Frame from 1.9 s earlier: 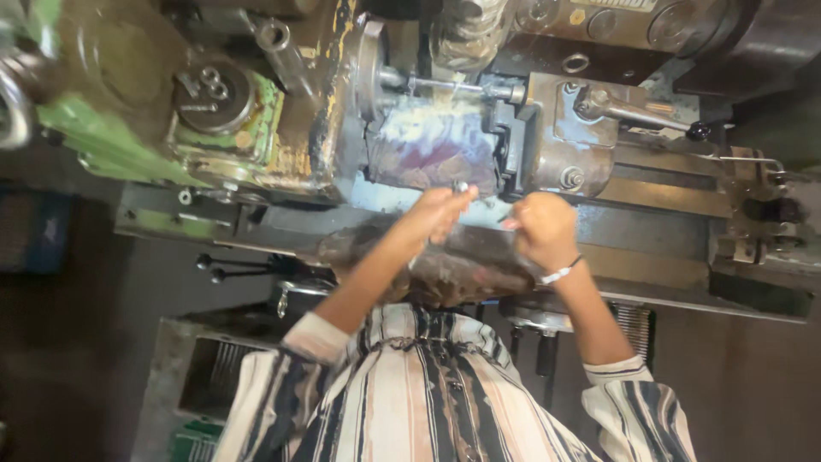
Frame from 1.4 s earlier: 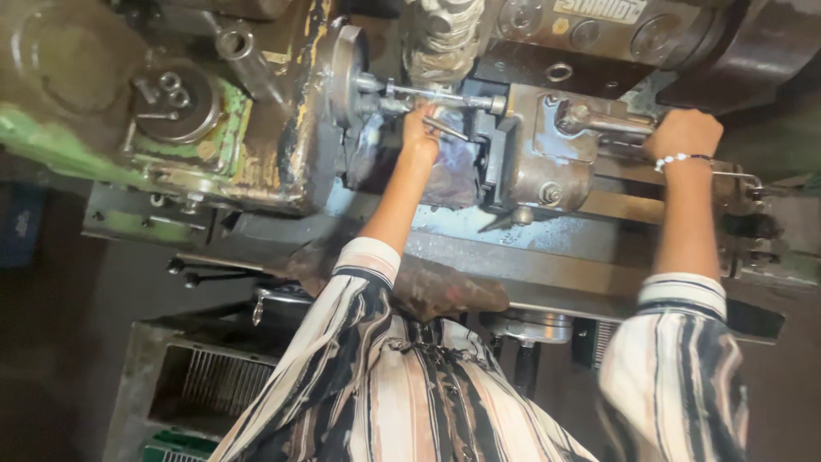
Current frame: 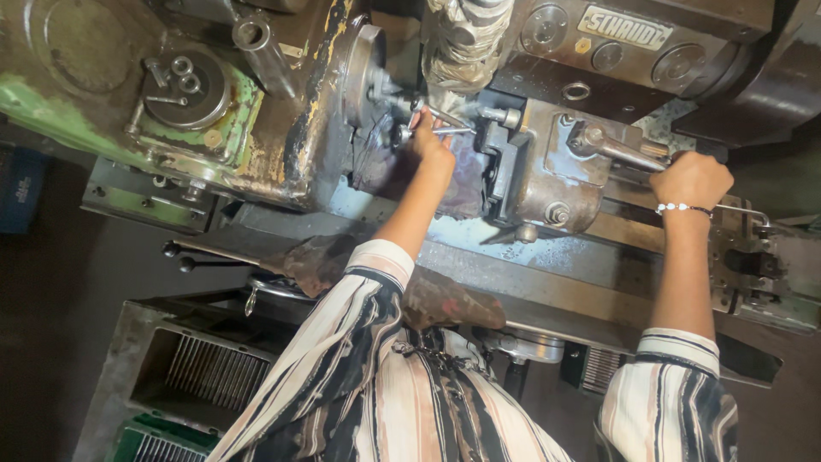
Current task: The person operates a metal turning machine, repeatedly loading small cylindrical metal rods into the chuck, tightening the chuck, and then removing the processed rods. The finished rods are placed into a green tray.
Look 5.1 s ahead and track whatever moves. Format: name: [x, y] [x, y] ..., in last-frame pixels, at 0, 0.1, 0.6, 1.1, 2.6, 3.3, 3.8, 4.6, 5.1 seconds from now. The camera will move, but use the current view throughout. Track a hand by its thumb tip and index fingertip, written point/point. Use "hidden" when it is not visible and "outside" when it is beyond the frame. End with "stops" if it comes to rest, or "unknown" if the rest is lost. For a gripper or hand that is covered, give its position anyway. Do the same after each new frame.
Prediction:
tailstock lever with black knob: [634, 155] [634, 155] [636, 154] [620, 167] [626, 162] [626, 162] [626, 162] hidden hidden
steel rod: [444, 115] [446, 116] [441, 113] [440, 113] [261, 332] [243, 397] [215, 384] [226, 408] hidden
steel rod: [441, 131] [442, 130] [439, 101] [441, 103] [430, 109] [430, 109] hidden hidden hidden
small metal clamp collar: [417, 105] [420, 105] [393, 119] [391, 119] [268, 323] [258, 385] [229, 371] [298, 324] [394, 390]
small metal clamp collar: [403, 133] [405, 132] [406, 94] [403, 94] [382, 100] hidden hidden hidden hidden
left hand: [423, 95]/[419, 95] [423, 94]/[419, 96] [411, 79]/[414, 81] [408, 79]/[416, 77] [299, 314]/[281, 317] [280, 360]/[263, 375] [250, 347]/[245, 347] [268, 359]/[248, 353] unknown
right hand: [660, 174]/[675, 170] [662, 172]/[676, 170] [664, 170]/[680, 167] [641, 195]/[661, 196] [347, 326]/[345, 337] [301, 351]/[297, 365] [244, 365]/[258, 364] [320, 303]/[327, 297] [424, 370]/[429, 367]

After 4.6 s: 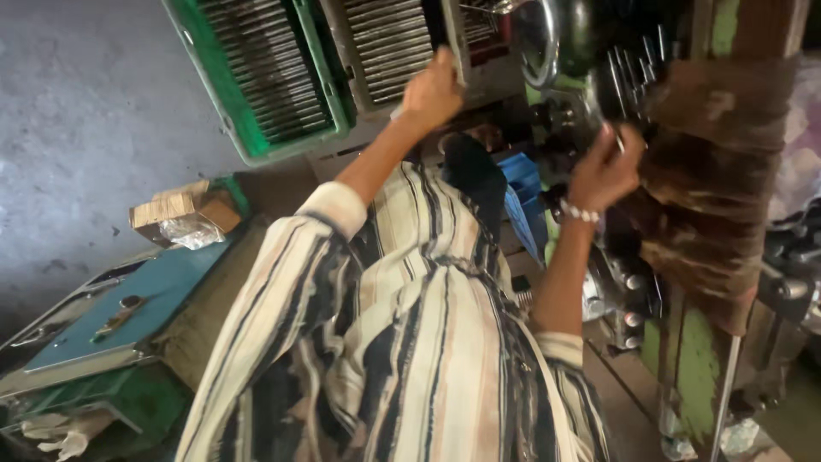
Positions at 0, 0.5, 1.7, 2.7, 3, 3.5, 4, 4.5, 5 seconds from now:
steel rod: hidden hidden hidden [529, 184] [538, 215] [553, 177] [511, 229] [567, 224] [675, 249]
small metal clamp collar: [617, 139] [521, 239] [513, 188] [556, 173] [562, 214] [559, 177] [555, 203] [581, 222] [698, 244]
small metal key wrench: hidden hidden hidden [557, 206] [557, 222] [593, 228] [572, 243] [588, 253] [731, 321]
right hand: [606, 127]/[612, 128] [532, 242]/[536, 244] [526, 192]/[530, 192] [553, 204]/[566, 208] [566, 236]/[546, 229] [600, 233]/[584, 232] [565, 242]/[584, 243] [578, 259]/[593, 259] [723, 315]/[743, 341]

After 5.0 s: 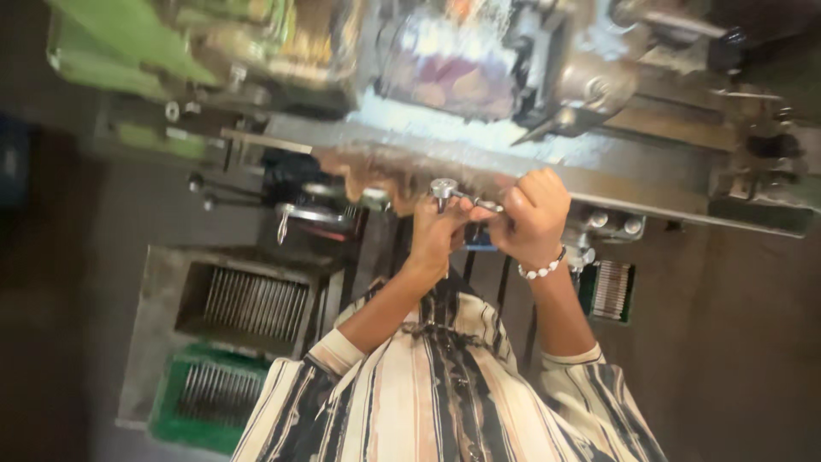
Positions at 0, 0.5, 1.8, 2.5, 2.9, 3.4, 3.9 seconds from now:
steel rod: hidden outside outside outside outside [484, 12] [478, 4]
steel rod: [441, 205] [455, 148] [463, 140] [475, 50] [488, 2] [480, 37] outside
small metal clamp collar: [444, 189] [457, 130] [471, 86] [448, 21] [444, 19] [440, 16] outside
small metal clamp collar: hidden hidden outside outside outside outside [435, 5]
small metal key wrench: [485, 204] [499, 138] [511, 91] hidden hidden hidden hidden
left hand: [467, 202]/[463, 214] [471, 139]/[470, 151] [470, 81]/[463, 111] [478, 4]/[474, 9] outside outside outside
right hand: [481, 206]/[504, 203] [501, 138]/[516, 151] [518, 93]/[525, 100] [688, 19]/[719, 7] [693, 42]/[707, 40] [704, 24]/[711, 20] [713, 26]/[717, 19]

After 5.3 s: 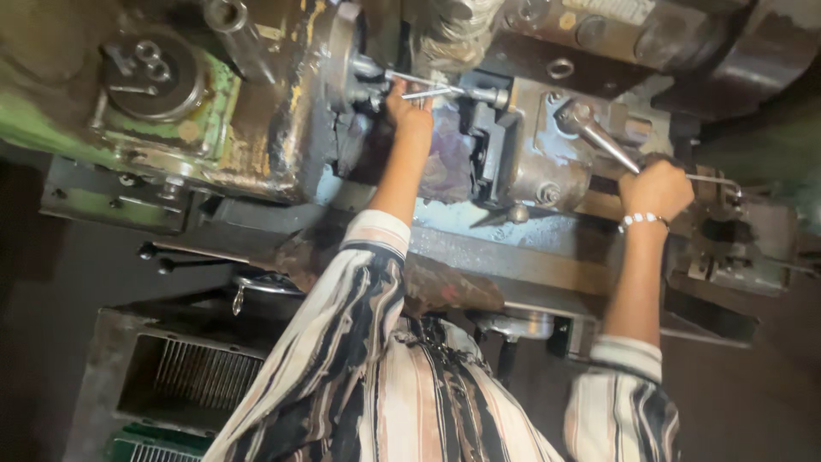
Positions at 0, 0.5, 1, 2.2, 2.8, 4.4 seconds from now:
steel rod: [425, 94] [393, 93] [193, 231] [286, 388] hidden hidden
small metal clamp collar: [377, 100] [376, 88] [195, 228] [288, 386] hidden hidden
left hand: [392, 62]/[396, 58] [393, 61]/[397, 60] [230, 223]/[221, 225] [305, 372]/[290, 374] [284, 341]/[276, 351] unknown
right hand: [637, 174]/[645, 169] [663, 237]/[663, 242] [519, 248]/[511, 241] [321, 349]/[333, 362] [301, 347]/[283, 358] [429, 349]/[434, 344]

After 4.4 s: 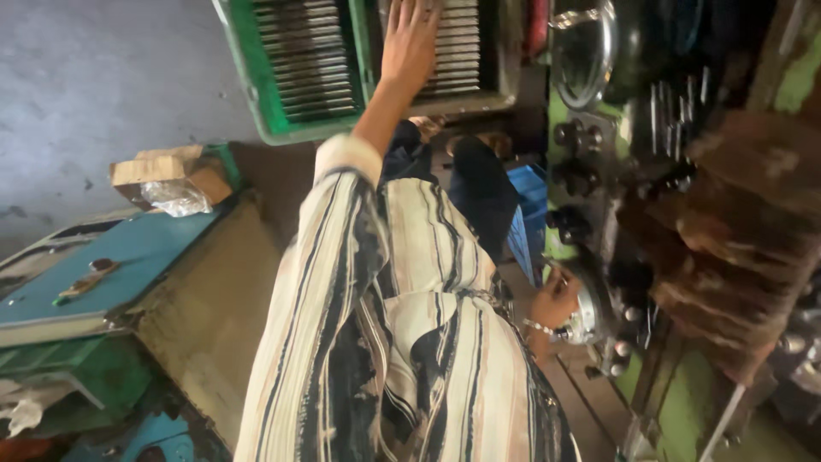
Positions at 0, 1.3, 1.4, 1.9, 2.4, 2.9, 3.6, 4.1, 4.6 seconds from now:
steel rod: hidden [476, 160] [501, 176] [524, 218] [528, 239] [532, 224] [502, 223] [530, 231] [579, 258]
small metal clamp collar: hidden [551, 205] [570, 203] [576, 230] [533, 248] [576, 211] [554, 214] [580, 223] [639, 244]
small metal key wrench: hidden hidden hidden hidden hidden hidden [564, 243] [602, 257] [645, 273]
right hand: [555, 270]/[559, 271] [556, 222]/[558, 222] [571, 224]/[572, 223] [579, 265]/[585, 267] [535, 238]/[514, 248] [554, 254]/[547, 248] [554, 259]/[566, 255] [573, 264]/[582, 264] [622, 283]/[637, 290]

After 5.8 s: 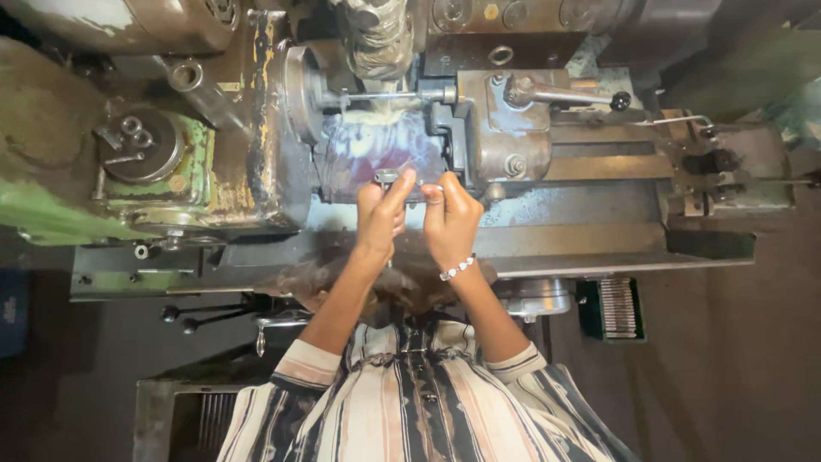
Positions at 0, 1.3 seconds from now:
steel rod: [385, 96] [404, 135]
steel rod: [387, 218] [407, 146]
small metal clamp collar: [386, 176] [364, 109]
left hand: [408, 175]/[400, 200] [370, 83]/[376, 77]
right hand: [430, 181]/[439, 199] [604, 94]/[616, 94]

